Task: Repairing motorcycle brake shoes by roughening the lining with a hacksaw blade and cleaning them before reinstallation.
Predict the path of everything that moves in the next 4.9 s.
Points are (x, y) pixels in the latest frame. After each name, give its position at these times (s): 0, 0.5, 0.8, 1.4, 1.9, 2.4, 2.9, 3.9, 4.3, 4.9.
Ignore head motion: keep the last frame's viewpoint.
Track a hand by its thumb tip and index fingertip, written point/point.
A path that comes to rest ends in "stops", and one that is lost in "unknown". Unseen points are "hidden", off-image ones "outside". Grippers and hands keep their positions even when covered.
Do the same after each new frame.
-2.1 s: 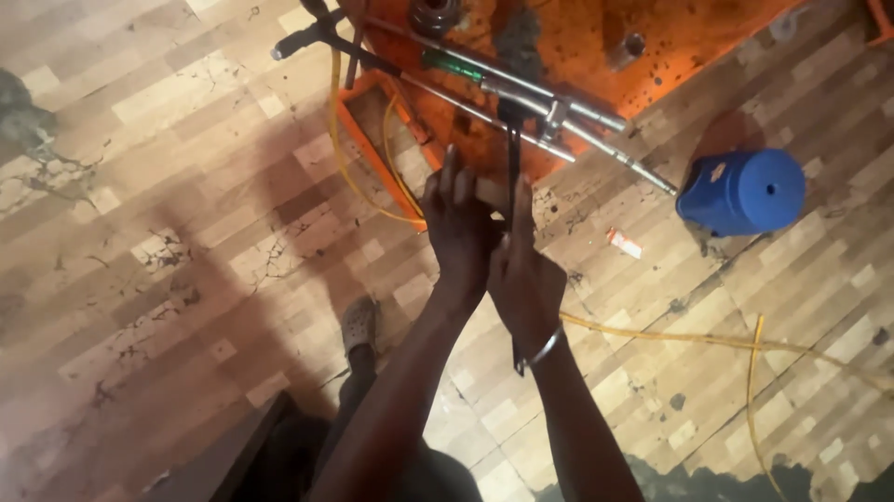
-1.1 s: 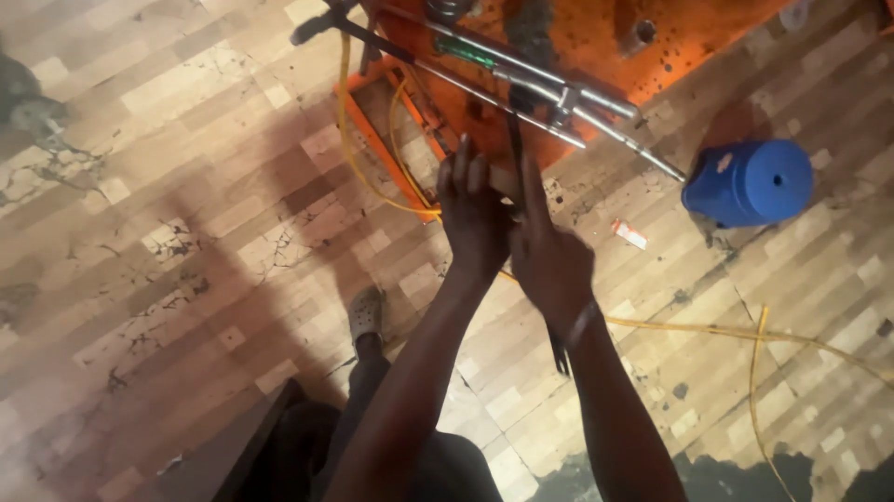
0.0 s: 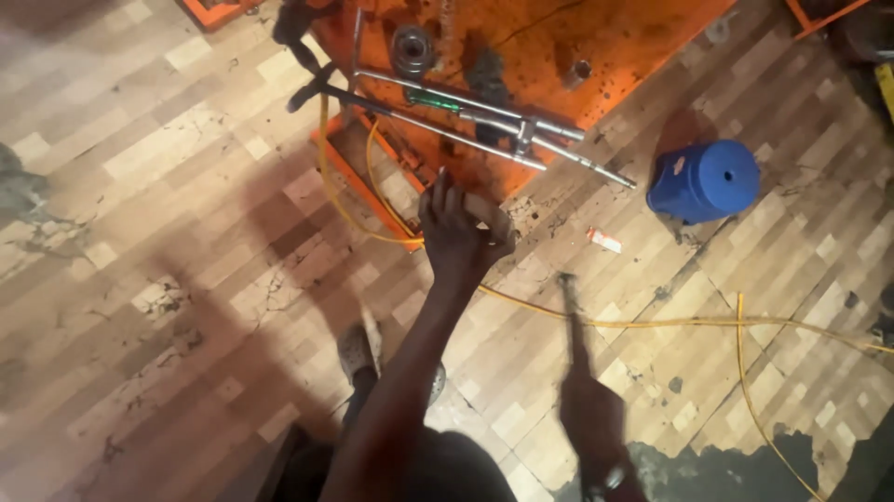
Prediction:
ring-shaped brake shoe pair: (479, 216) (490, 443) (314, 377) outside outside outside outside outside outside outside
dark hacksaw blade: (583, 383) (571, 424) (512, 308) (581, 142) stops
blue air blow gun: (293, 31) (293, 31) (293, 31) (293, 31) outside outside outside outside outside outside
yellow air hose: (370, 233) (370, 233) (370, 233) (370, 233) (366, 141) outside outside outside outside (335, 119)
left hand: (508, 236)/(460, 182) (553, 369)/(435, 310) (428, 404)/(318, 274) (20, 97)/(188, 98) outside outside (142, 8)/outside outside outside (505, 36)/(515, 35)
right hand: (570, 373)/(587, 316) (563, 412)/(573, 386) (512, 323)/(514, 307) (333, 255)/(341, 224) (405, 125)/(422, 123) (181, 59)/(202, 26) outside outside/(188, 8) (132, 23)/outside (396, 170)/(423, 173)

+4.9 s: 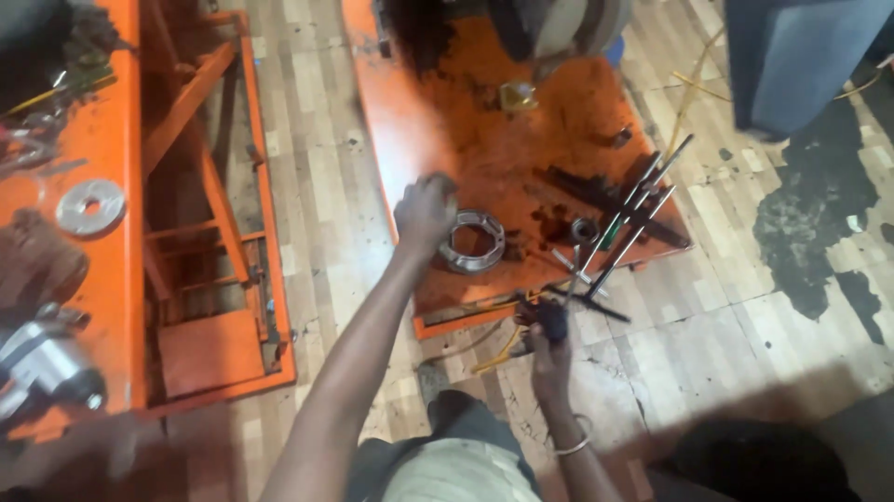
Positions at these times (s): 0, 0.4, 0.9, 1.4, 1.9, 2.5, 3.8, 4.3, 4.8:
blue air blow gun: (550, 321) (527, 272) (526, 289) stops
yellow air hose: (499, 356) (474, 286) (281, 306) stops
small packet with ring seal: (518, 96) (507, 94) (481, 86) (343, 177) (272, 288) outside stops
red checked rag: (35, 265) (35, 265) (35, 265) (35, 265) (35, 265) (89, 306) (102, 422) (229, 439) (168, 439)
small green-handled screwdriver: (610, 234) (610, 234) (610, 234) (576, 240) hidden hidden (262, 312) (354, 366) (270, 373)
left hand: (452, 196)/(452, 188) (497, 120)/(498, 117) (463, 102)/(457, 96) (312, 238)/(319, 235) (298, 306)/(305, 292) (185, 317)/(200, 319) (223, 360)/(225, 314) (258, 357)/(285, 349) (298, 357)/(301, 341)
right hand: (536, 325)/(534, 305) (509, 312)/(523, 294) (558, 333)/(566, 315) (571, 228)/(575, 206) (551, 231)/(552, 202) (584, 222)/(569, 211) (263, 354)/(265, 322) (352, 369)/(359, 350) (273, 375)/(263, 340)

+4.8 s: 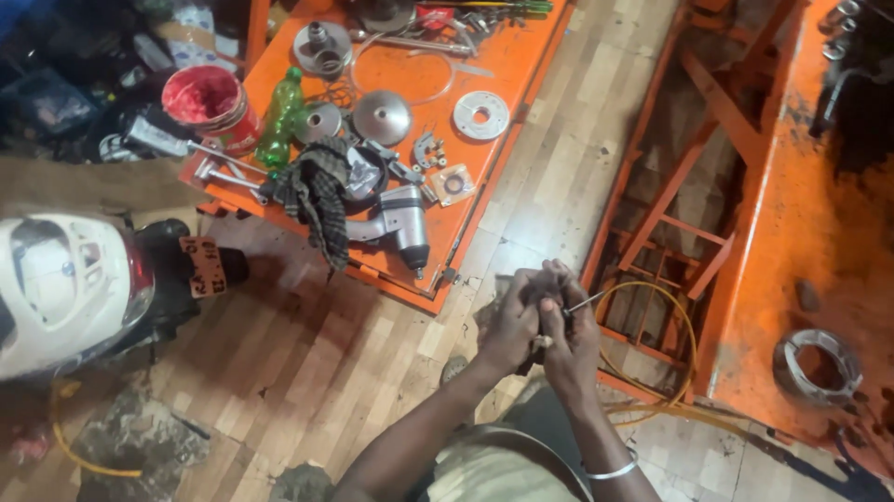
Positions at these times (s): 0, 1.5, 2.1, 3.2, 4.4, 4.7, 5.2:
small packet with ring seal: (453, 184) (455, 261) (461, 231) (461, 251) (473, 330) (474, 319) (501, 309)
red checked rag: (528, 314) (310, 276) stops
small green-handled screwdriver: (576, 307) (491, 275) (477, 225) (484, 242) (389, 249) stops
left hand: (550, 298)/(554, 285) (441, 267)/(451, 267) (453, 248)/(452, 224) (446, 272)/(453, 242) (394, 308)/(397, 315) (388, 333)/(386, 335) (378, 378)/(372, 372)
right hand: (546, 303)/(554, 268) (500, 275)/(496, 275) (490, 262)/(482, 242) (487, 276)/(476, 257) (480, 318)/(482, 321) (488, 306)/(491, 311) (515, 296)/(518, 298)

